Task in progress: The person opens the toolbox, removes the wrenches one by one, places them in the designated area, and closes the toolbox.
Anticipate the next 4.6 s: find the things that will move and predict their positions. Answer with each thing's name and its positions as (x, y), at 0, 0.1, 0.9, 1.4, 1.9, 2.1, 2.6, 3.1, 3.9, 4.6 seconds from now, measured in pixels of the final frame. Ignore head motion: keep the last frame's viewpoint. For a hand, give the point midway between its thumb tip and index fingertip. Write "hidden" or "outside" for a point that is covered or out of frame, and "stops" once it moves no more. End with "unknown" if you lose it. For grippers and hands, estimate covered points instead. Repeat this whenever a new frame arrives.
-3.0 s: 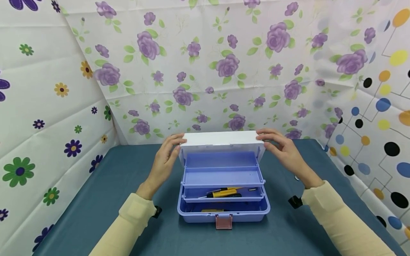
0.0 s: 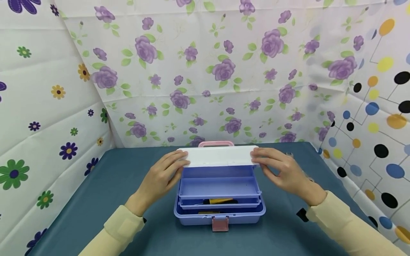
left hand: (185, 165) (185, 165) (185, 171) (184, 175) (185, 180) (186, 181) (189, 189) (192, 193) (193, 200) (195, 206)
right hand: (252, 163) (252, 164) (254, 170) (253, 174) (254, 179) (254, 181) (251, 186) (248, 192) (248, 199) (248, 206)

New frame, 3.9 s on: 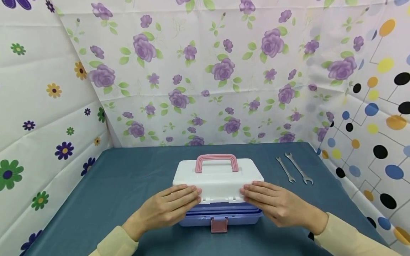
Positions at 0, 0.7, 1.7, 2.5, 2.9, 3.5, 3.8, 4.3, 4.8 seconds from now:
left hand: (192, 201) (194, 207) (195, 214) (194, 219) (192, 211) (193, 205) (191, 204) stops
right hand: (248, 200) (248, 207) (247, 214) (246, 217) (246, 217) (246, 218) (246, 218) (244, 218) (233, 225)

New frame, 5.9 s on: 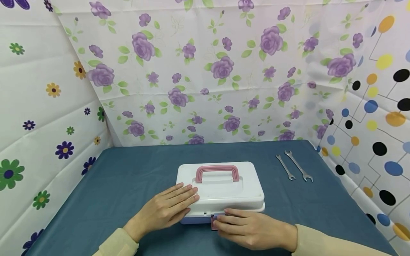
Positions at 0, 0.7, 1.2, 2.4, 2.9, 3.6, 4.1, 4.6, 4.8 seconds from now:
right hand: (221, 233) (214, 235) (215, 232) (214, 241) (215, 237) (215, 224) (216, 217) (216, 221) (216, 221)

